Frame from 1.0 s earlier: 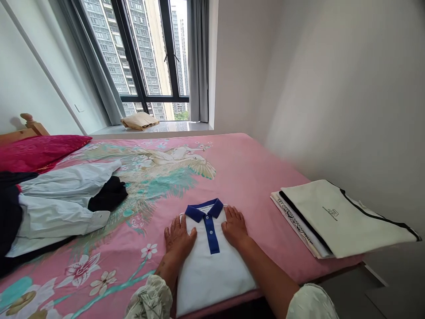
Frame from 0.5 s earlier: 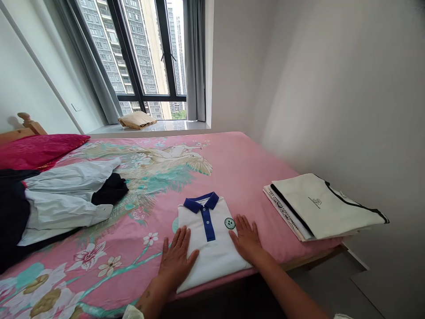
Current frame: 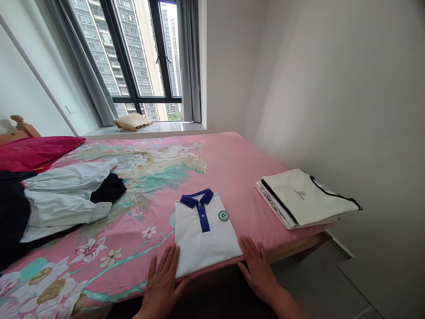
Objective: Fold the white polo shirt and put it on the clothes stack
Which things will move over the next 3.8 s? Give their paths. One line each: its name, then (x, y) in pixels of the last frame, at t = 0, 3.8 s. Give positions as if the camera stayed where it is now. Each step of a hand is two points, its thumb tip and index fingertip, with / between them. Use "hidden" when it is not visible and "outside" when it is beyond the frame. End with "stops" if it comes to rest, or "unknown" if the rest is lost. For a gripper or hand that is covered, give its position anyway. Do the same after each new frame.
white polo shirt with blue collar: (206, 234) (306, 191)
left hand: (184, 275)/(180, 250) (299, 195)/(283, 183)
right hand: (240, 262)/(237, 241) (353, 171)/(346, 177)

